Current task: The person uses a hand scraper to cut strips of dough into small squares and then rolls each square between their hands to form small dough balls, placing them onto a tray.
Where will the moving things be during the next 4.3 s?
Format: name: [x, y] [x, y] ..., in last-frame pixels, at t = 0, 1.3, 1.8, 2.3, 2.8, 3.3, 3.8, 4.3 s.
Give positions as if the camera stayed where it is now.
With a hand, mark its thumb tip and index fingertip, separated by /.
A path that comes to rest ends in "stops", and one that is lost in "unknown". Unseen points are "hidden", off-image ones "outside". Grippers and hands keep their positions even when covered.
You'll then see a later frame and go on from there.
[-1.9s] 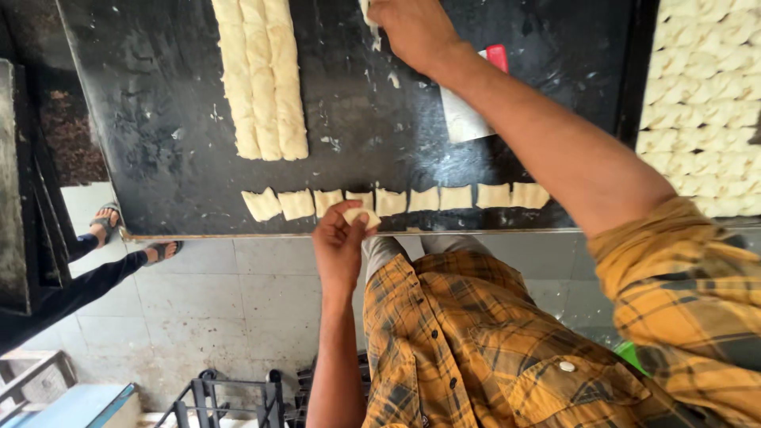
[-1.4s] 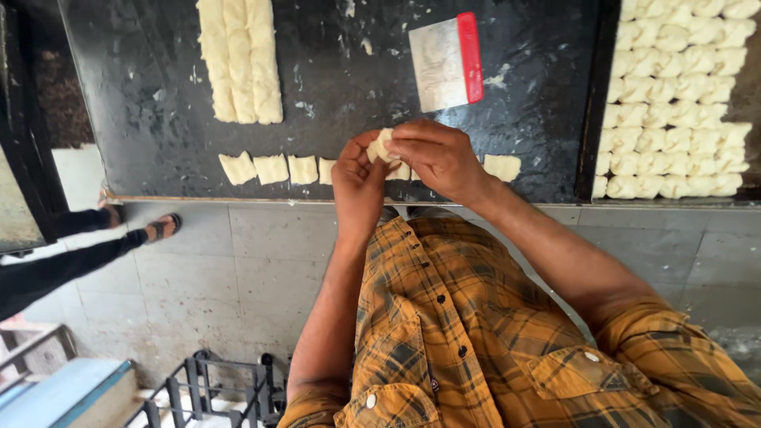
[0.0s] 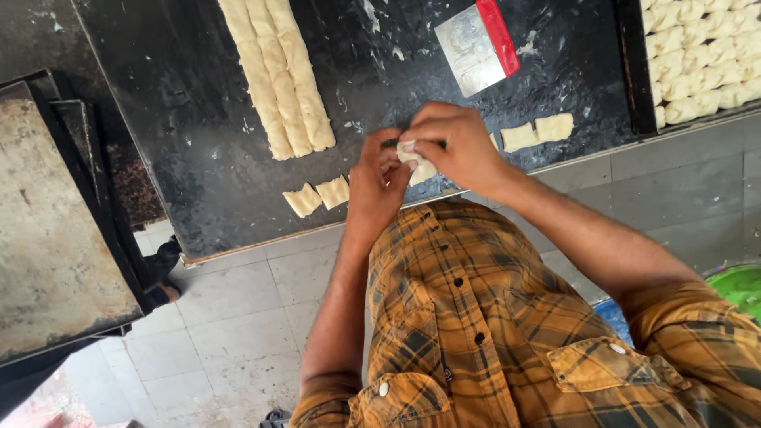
dough square: [409, 152] [647, 40] hidden hidden hidden hidden hidden hidden
dough square: [554, 127] [554, 127] [435, 138] [365, 166] [357, 156] [453, 159] [499, 137] [633, 76]
left hand: [409, 166]/[403, 143] [472, 133]/[473, 123] [361, 155]/[369, 148] [406, 175]/[415, 147] [389, 162]/[399, 136] [427, 183]/[444, 156] [462, 157]/[470, 129] [531, 113]/[542, 100]
right hand: [417, 151]/[407, 143] [653, 48]/[658, 31] [445, 160]/[450, 146] [423, 181]/[416, 147] [400, 162]/[387, 149] [454, 161]/[443, 138] [466, 167]/[466, 148] [562, 109]/[555, 73]

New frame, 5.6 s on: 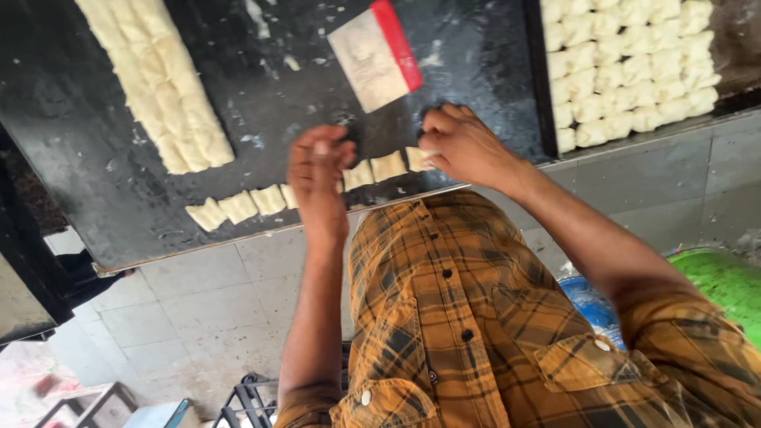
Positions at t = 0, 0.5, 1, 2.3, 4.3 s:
dough square: [421, 158] [328, 156] [259, 150] [375, 160] hidden
left hand: [326, 144]/[333, 133] [318, 154]/[331, 145] [265, 151]/[264, 137] [369, 167]/[381, 139] [327, 124]/[341, 112]
right hand: [428, 161]/[431, 143] [355, 106]/[343, 94] unknown

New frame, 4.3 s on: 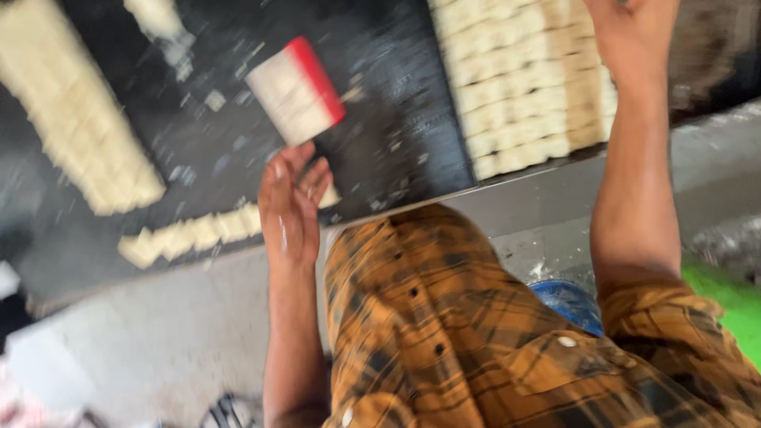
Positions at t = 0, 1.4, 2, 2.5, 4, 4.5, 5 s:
dough square: [328, 196] [234, 181] [296, 177] [339, 180] [428, 160] hidden hidden
left hand: [276, 168]/[293, 153] [234, 185]/[229, 170] [293, 176]/[301, 147] [329, 186]/[342, 162] [409, 151]/[430, 144] [419, 119]/[439, 116] [295, 147]/[315, 134]
right hand: [582, 3]/[578, 3] outside [316, 195]/[308, 176] [348, 212]/[336, 197] [432, 172]/[414, 136] unknown

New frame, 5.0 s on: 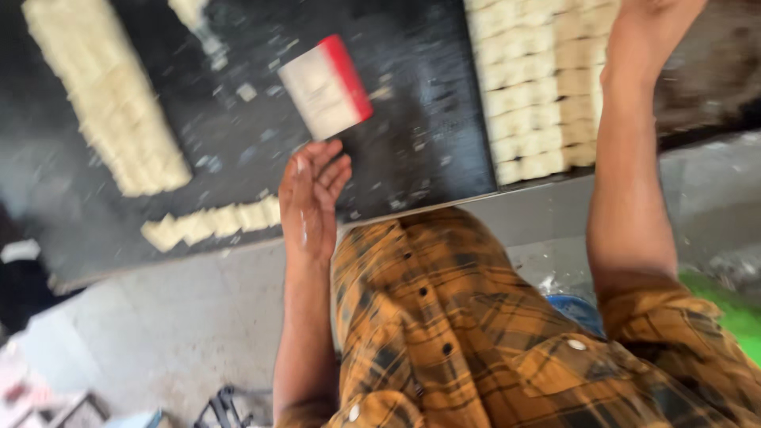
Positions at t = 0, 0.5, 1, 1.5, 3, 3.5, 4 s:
dough square: [271, 210] [286, 215] [221, 215] [198, 210] [302, 213] [307, 216] [336, 200]
left hand: [298, 162]/[318, 149] [261, 205]/[265, 191] [247, 207]/[252, 195] [228, 207]/[234, 195] [310, 197]/[329, 182] [332, 205]/[324, 184] [341, 190]/[359, 169]

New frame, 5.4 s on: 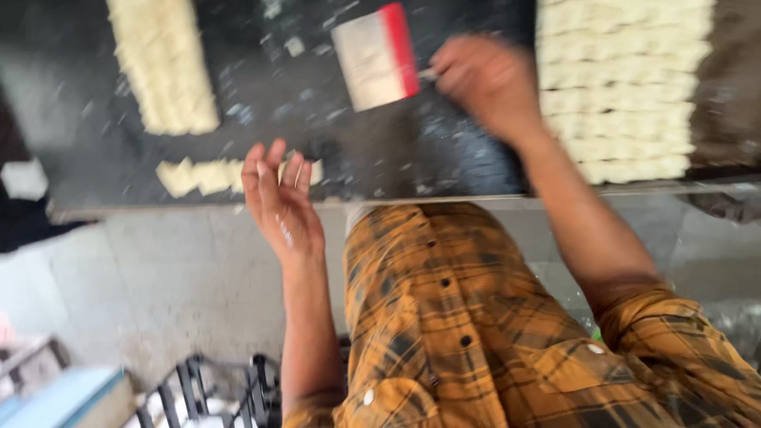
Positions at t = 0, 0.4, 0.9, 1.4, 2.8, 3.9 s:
dough square: [309, 172] [262, 180] [265, 177] [225, 154] [412, 192] [390, 184]
left hand: [261, 169]/[260, 151] [236, 192]/[235, 178] [310, 170]/[313, 156] [277, 152]/[281, 140] [394, 163]/[401, 152] [388, 165]/[411, 144]
right hand: [401, 109]/[401, 99] [310, 177]/[309, 162] [348, 96]/[343, 87] unknown

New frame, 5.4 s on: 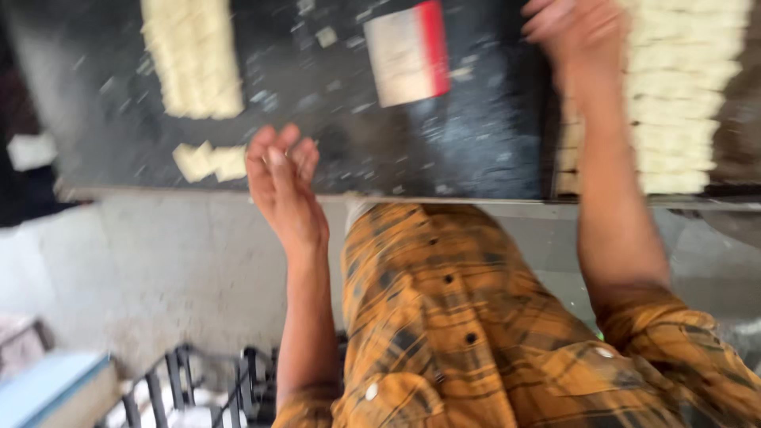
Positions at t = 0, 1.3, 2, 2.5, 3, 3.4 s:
dough square: hidden [117, 171] [350, 225] [428, 241] [421, 228] [450, 211]
left hand: [275, 152]/[269, 135] [259, 160]/[252, 144] [376, 187]/[369, 142] [393, 193]/[412, 175] [404, 204]/[397, 169] [402, 184]/[419, 163]
right hand: [572, 13]/outside outside [387, 177]/[377, 159] [398, 212]/[410, 184] [416, 191]/[409, 178] [406, 206]/[407, 198]

